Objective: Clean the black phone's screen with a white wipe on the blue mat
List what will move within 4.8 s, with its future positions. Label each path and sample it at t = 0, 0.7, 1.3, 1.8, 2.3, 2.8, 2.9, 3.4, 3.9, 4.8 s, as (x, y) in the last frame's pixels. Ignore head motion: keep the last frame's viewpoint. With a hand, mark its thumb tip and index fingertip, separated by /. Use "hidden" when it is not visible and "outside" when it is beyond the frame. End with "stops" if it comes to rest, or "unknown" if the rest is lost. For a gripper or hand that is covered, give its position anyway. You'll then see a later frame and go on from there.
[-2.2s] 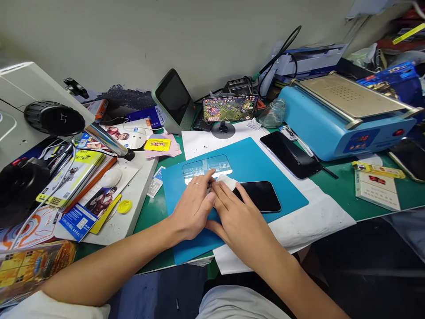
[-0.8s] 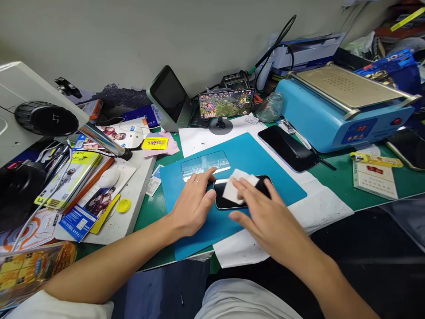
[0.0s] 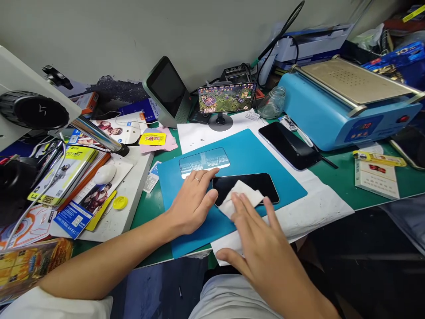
white wipe: (240, 198) (267, 187) (222, 184) (260, 191) (256, 180) (253, 170) (253, 170) (253, 170) (254, 168) (249, 139)
clear glass screen protector: (204, 162) (204, 162) (204, 162) (204, 162) (204, 162) (214, 155) (234, 160) (244, 189) (245, 186) (242, 188)
left hand: (216, 188)/(221, 170) (219, 193)/(221, 171) (218, 195)/(222, 172) (221, 190)/(223, 178) (226, 198)/(220, 177) (226, 198)/(220, 177) (228, 200)/(219, 176) (233, 214)/(223, 174) (229, 204)/(222, 178) (219, 190)/(223, 180)
right hand: (216, 248)/(227, 212) (260, 217)/(266, 180) (207, 230)/(213, 191) (261, 238)/(256, 200) (226, 165)/(219, 143) (234, 163)/(227, 142) (251, 172)/(244, 147) (271, 202)/(261, 176) (264, 164)/(260, 169) (283, 193)/(274, 183)

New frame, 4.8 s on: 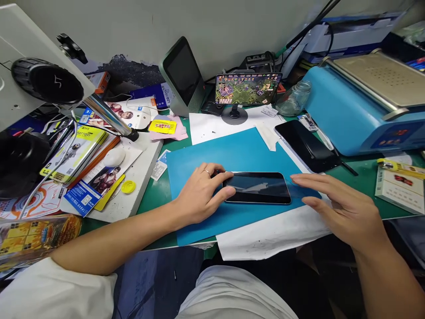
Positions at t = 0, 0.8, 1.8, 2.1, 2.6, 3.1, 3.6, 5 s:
white wipe: (269, 135) (269, 135) (269, 135) (269, 135) (269, 135) (269, 135) (265, 151) (268, 182)
left hand: (233, 185)/(235, 175) (238, 200)/(234, 170) (235, 198)/(234, 169) (234, 198)/(233, 170) (237, 199)/(234, 171) stops
right hand: (301, 195)/(293, 184) (283, 168)/(279, 172) (279, 198)/(274, 171) (281, 198)/(274, 171) (279, 197)/(275, 170) (280, 168)/(277, 150) (274, 168)/(264, 159) (272, 207)/(259, 186)

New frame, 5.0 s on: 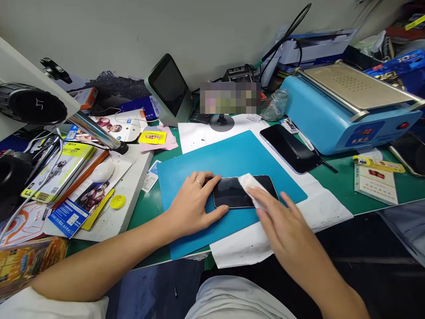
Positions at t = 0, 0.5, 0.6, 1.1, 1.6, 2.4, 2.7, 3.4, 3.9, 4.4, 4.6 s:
white wipe: (252, 186) (230, 187) (234, 188) (234, 183) (262, 179) (268, 172) (259, 185) (258, 175) (251, 184) (245, 158) (255, 159)
right hand: (259, 210)/(245, 190) (229, 214)/(220, 196) (240, 213)/(230, 194) (230, 211)/(225, 190) (252, 204)/(254, 180) (264, 194)/(263, 172) (246, 219)/(247, 190) (248, 202)/(247, 179) (256, 208)/(247, 190) (258, 168)/(244, 166) (229, 185)/(222, 178)

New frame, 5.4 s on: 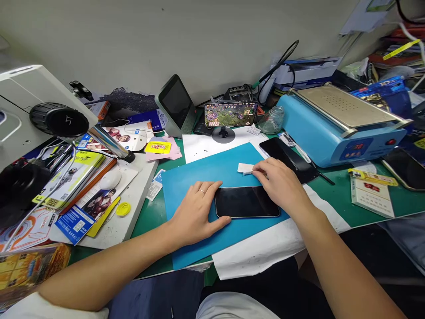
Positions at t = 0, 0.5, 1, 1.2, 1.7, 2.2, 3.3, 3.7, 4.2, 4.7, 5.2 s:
white wipe: (246, 168) (241, 202) (259, 200) (268, 196) (264, 199) (258, 201) (236, 205) (242, 200) (265, 191) (271, 200) (270, 204)
right hand: (255, 168)/(253, 174) (229, 230)/(224, 208) (241, 237)/(240, 203) (244, 225)/(249, 193) (246, 225)/(243, 199) (237, 229)/(235, 200) (210, 235)/(212, 203) (218, 225)/(220, 198) (244, 214)/(245, 191) (249, 219)/(250, 196) (247, 221)/(247, 198)

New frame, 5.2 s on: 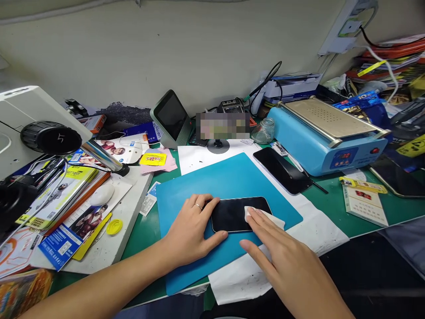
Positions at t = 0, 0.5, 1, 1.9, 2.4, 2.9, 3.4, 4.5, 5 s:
white wipe: (264, 216) (255, 212) (253, 203) (254, 204) (256, 203) (255, 200) (253, 202) (245, 210) (256, 213)
right hand: (243, 234)/(243, 210) (237, 234)/(235, 209) (236, 227)/(232, 202) (239, 226)/(235, 203) (240, 227)/(237, 203) (237, 223)/(236, 199) (234, 228)/(233, 200) (224, 241)/(223, 210) (235, 242)/(232, 211)

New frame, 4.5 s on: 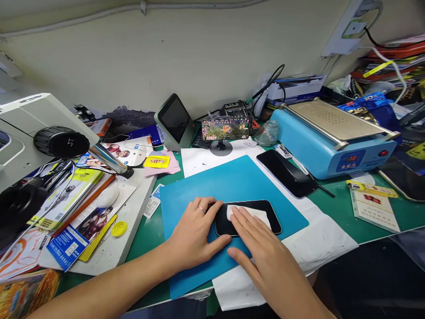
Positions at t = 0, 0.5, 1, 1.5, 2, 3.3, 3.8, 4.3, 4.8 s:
white wipe: (249, 214) (260, 218) (261, 217) (254, 216) (235, 210) (259, 205) (264, 205) (242, 211) (234, 219)
left hand: (229, 235)/(225, 204) (230, 235)/(226, 205) (230, 234)/(226, 204) (229, 234)/(225, 205) (224, 229)/(223, 197) (230, 235)/(224, 203) (230, 235)/(226, 204) (229, 234)/(224, 196) (221, 232)/(224, 196)
right hand: (228, 245)/(226, 214) (239, 247)/(236, 215) (239, 246)/(239, 215) (230, 247)/(230, 214) (211, 247)/(212, 213) (245, 233)/(241, 206) (245, 232)/(243, 202) (220, 245)/(221, 212) (212, 254)/(210, 219)

